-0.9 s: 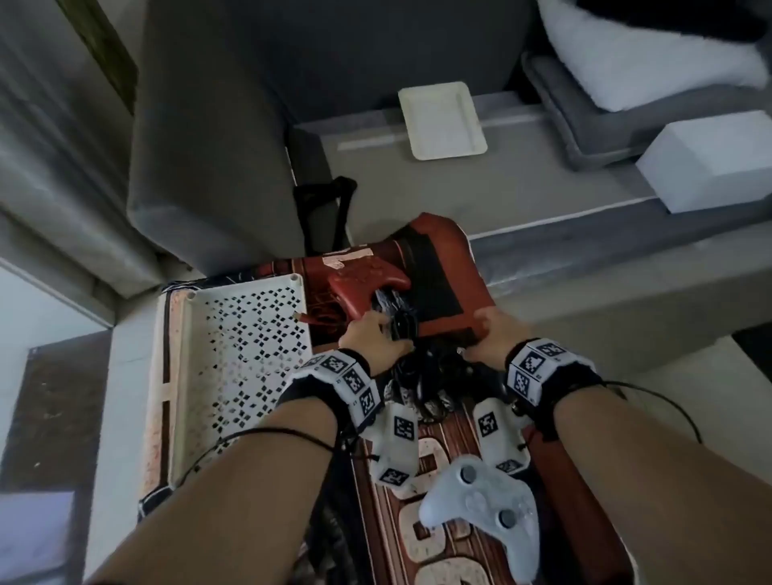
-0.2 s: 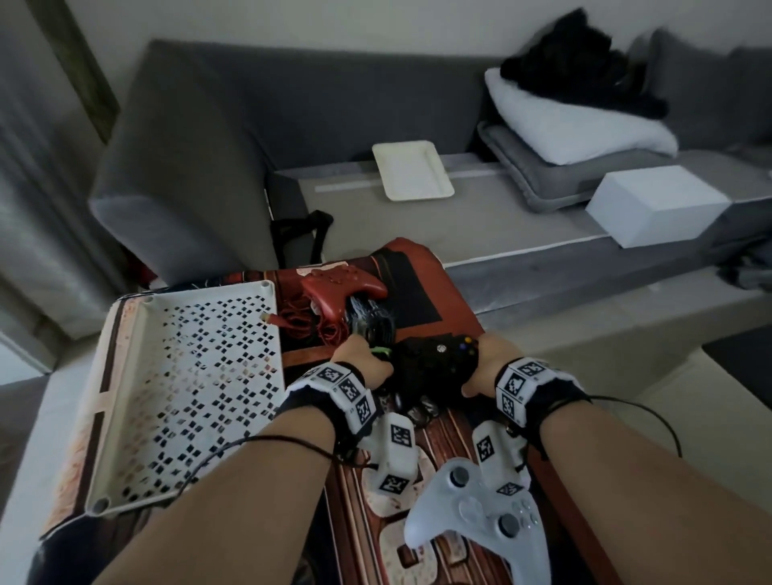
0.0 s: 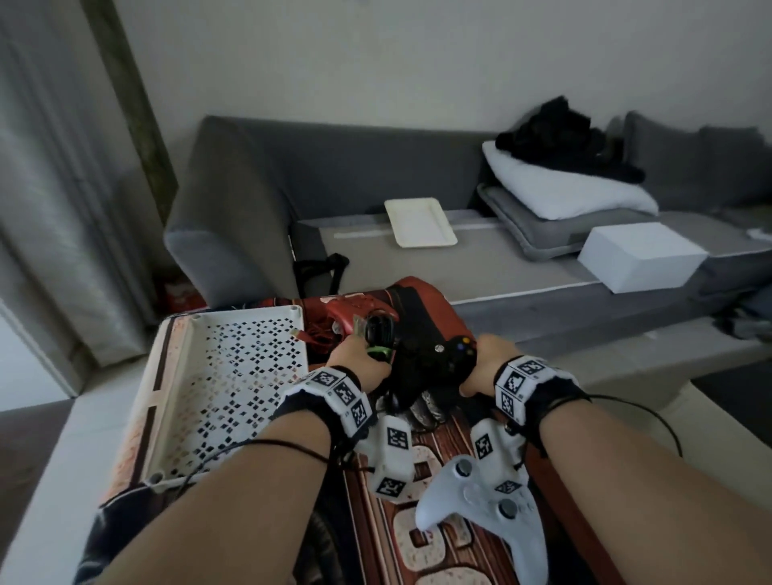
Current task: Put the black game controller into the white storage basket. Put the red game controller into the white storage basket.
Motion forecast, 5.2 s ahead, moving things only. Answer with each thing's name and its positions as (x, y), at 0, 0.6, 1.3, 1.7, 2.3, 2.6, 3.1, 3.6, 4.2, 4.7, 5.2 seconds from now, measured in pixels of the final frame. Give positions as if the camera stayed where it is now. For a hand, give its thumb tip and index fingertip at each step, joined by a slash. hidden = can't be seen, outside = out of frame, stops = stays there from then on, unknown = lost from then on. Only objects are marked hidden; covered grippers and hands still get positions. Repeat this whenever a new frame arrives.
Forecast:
black game controller with bundled cable: (432, 359) (264, 342) (246, 334) (247, 327) stops
red game controller with cable: (356, 310) (356, 310) (356, 310) (356, 310) (356, 310) (356, 310) (358, 314) (358, 314) (255, 354) (253, 363) (252, 364)
left hand: (387, 366)/(370, 352) (209, 344)/(197, 339) (215, 349)/(196, 331) (221, 352)/(196, 338) (317, 320)/(299, 311) (346, 337)/(334, 322) (362, 343)/(332, 330) (344, 347)/(330, 327) (201, 390)/(212, 347) (218, 398)/(206, 354) (231, 390)/(202, 357)
right hand: (455, 394)/(471, 365) (285, 374)/(303, 350) (265, 347)/(292, 308) (263, 341)/(294, 318) (371, 297)/(371, 292) (381, 327)/(401, 305) (381, 328)/(393, 327) (383, 346)/(395, 346) (275, 380)/(305, 371) (270, 386)/(300, 369) (287, 380)/(302, 371)

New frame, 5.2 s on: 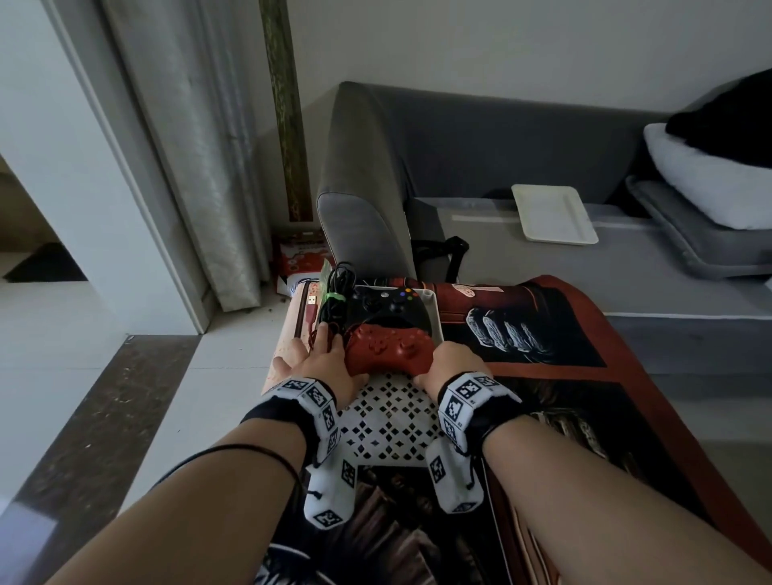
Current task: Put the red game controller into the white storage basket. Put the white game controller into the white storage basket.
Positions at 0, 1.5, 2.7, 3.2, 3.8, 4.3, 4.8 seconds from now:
white game controller: hidden (665, 568) (455, 423) (391, 393) (388, 390) (380, 393) (384, 396)
left hand: (369, 373)/(341, 330) (639, 566)/(609, 546) (440, 454)/(418, 472) (369, 421)/(347, 435) (362, 420)/(346, 424) (353, 419)/(335, 431) (358, 421)/(344, 412)
right hand: (427, 374)/(440, 367) outside (495, 467)/(527, 464) (432, 445)/(439, 426) (425, 428)/(434, 396) (418, 435)/(432, 409) (432, 440)/(440, 428)

